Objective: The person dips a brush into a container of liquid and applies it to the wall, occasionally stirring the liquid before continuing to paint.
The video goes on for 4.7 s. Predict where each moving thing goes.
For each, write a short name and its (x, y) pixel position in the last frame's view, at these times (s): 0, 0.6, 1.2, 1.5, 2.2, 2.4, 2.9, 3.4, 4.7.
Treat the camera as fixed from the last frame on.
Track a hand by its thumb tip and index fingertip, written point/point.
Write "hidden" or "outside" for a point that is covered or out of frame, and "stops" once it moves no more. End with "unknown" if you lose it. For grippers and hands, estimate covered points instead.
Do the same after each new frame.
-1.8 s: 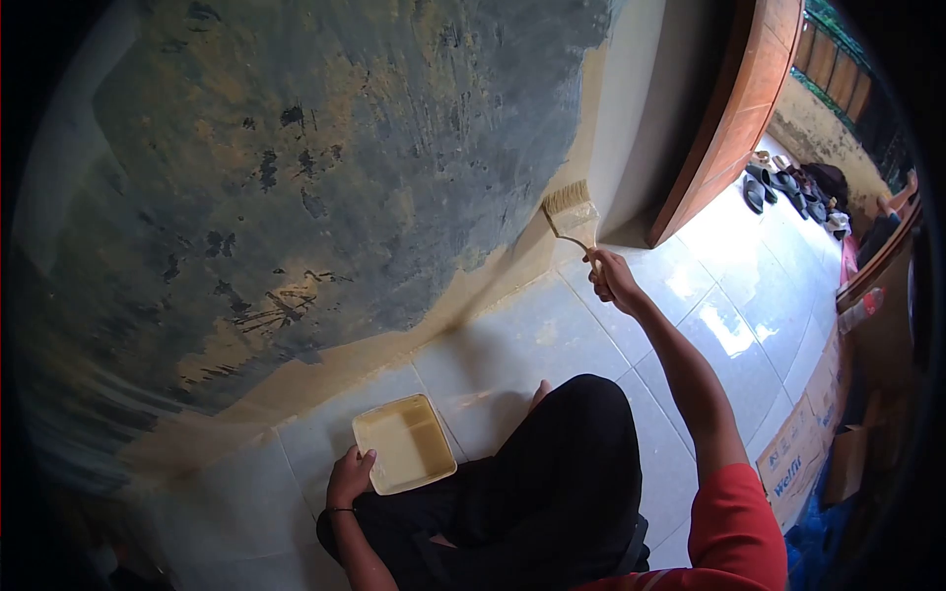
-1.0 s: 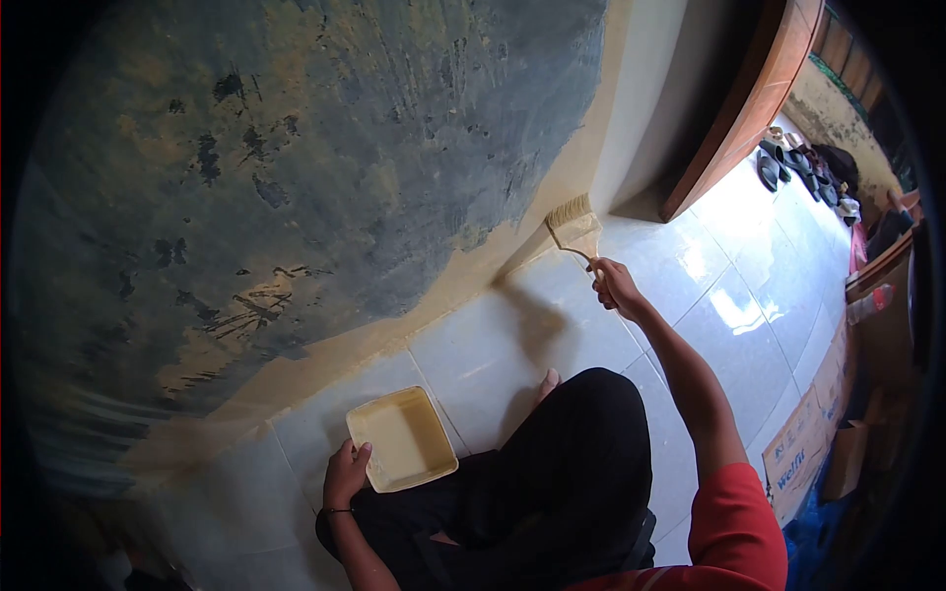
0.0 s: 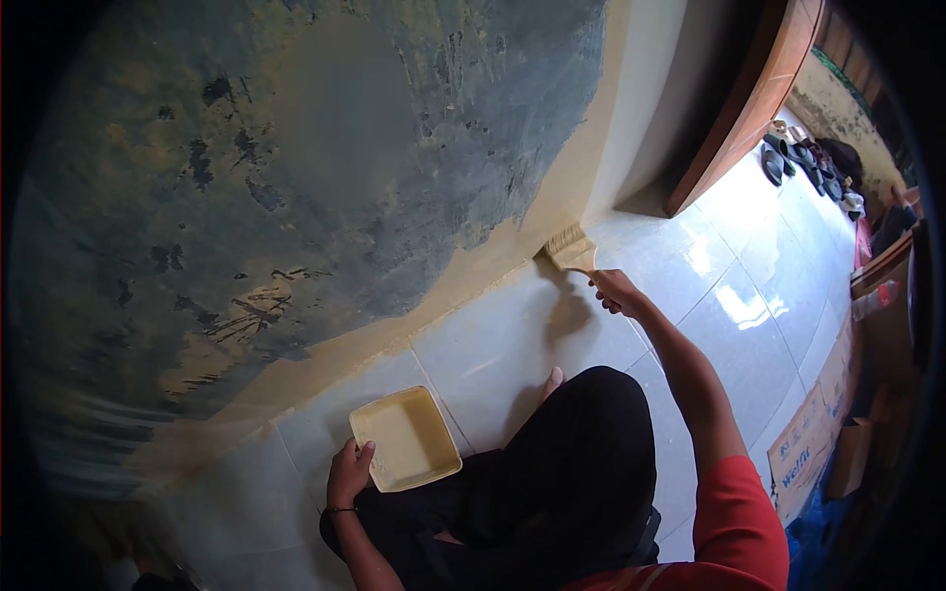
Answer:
wide paint brush: (576, 256) (564, 276) (411, 442) (416, 429) (399, 445) (395, 444) (380, 422) (359, 421) (355, 424)
left hand: (372, 444)/(365, 445) (370, 454)/(365, 448) (358, 458)/(357, 447) stops
right hand: (592, 273)/(591, 286) (583, 293)/(588, 307) (429, 438)/(439, 428) (439, 428)/(437, 419) (421, 443)/(416, 435) (419, 438)/(414, 429) (419, 415)/(406, 400) (413, 412)/(398, 402) (414, 411)/(397, 403)

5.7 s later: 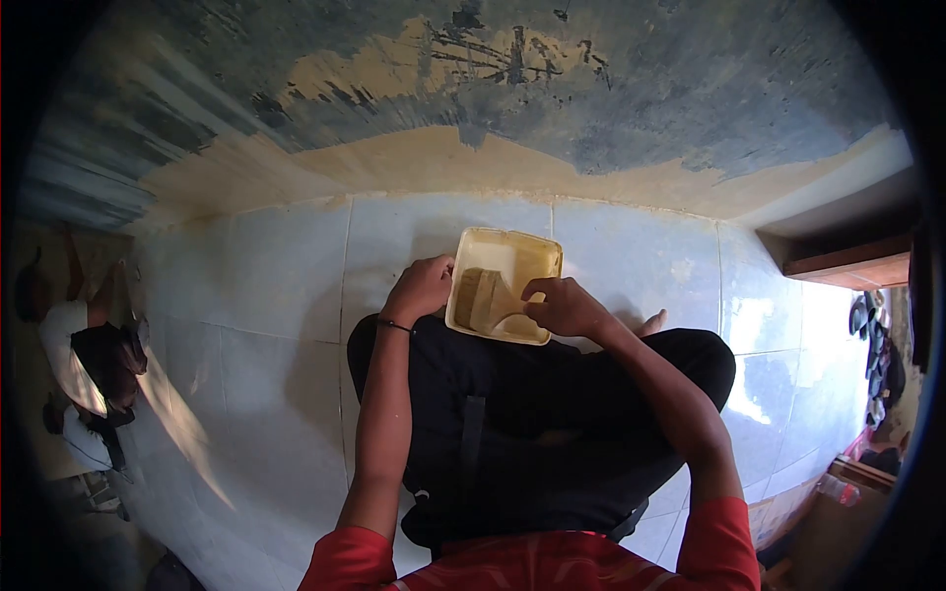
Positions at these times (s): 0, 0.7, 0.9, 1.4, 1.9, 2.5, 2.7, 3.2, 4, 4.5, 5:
wide paint brush: (498, 301) (492, 299) (491, 300) (491, 299) (507, 270) (513, 257) (513, 276) (494, 296) (491, 292) (491, 291) (509, 271)
right hand: (533, 306)/(530, 300) (527, 309)/(522, 297) (525, 308)/(521, 296) (526, 309)/(521, 298) (544, 290)/(546, 279) (557, 282)/(567, 270) (553, 293)/(562, 281) (527, 307)/(537, 303) (524, 303)/(529, 302) (523, 304)/(526, 301) (544, 286)/(554, 288)

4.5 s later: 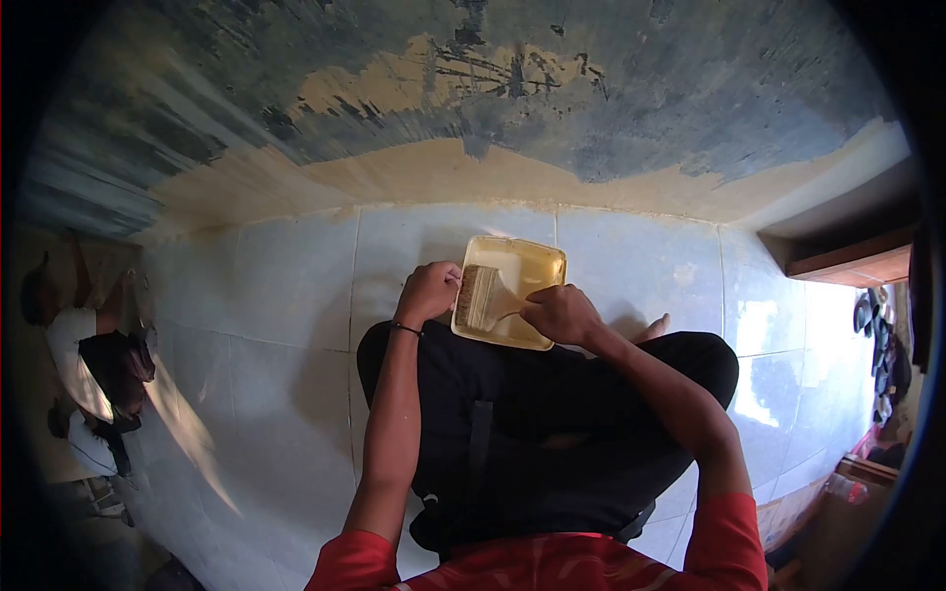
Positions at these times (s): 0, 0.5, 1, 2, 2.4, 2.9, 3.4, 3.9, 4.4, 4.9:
wide paint brush: (497, 298) (514, 278) (499, 291) (518, 258) (511, 287) (506, 287) (501, 290) (499, 294) (508, 286) (506, 303)
right hand: (528, 311)/(531, 308) (548, 292)/(558, 295) (531, 303)/(537, 297) (556, 276)/(564, 265) (543, 300)/(548, 292) (534, 308)/(535, 301) (530, 312)/(529, 300) (531, 308)/(526, 295) (547, 300)/(540, 285) (546, 307)/(534, 295)

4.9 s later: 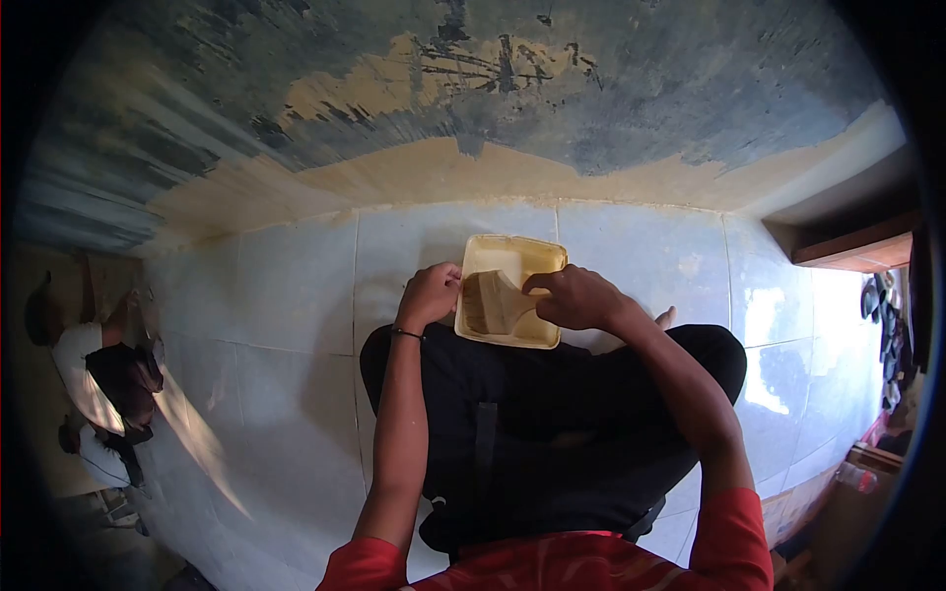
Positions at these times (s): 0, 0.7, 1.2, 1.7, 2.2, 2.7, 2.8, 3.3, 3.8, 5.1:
wide paint brush: (507, 303) (503, 291) (504, 291) (505, 291) (516, 278) (503, 295) (502, 301) (524, 265) (570, 223) hidden

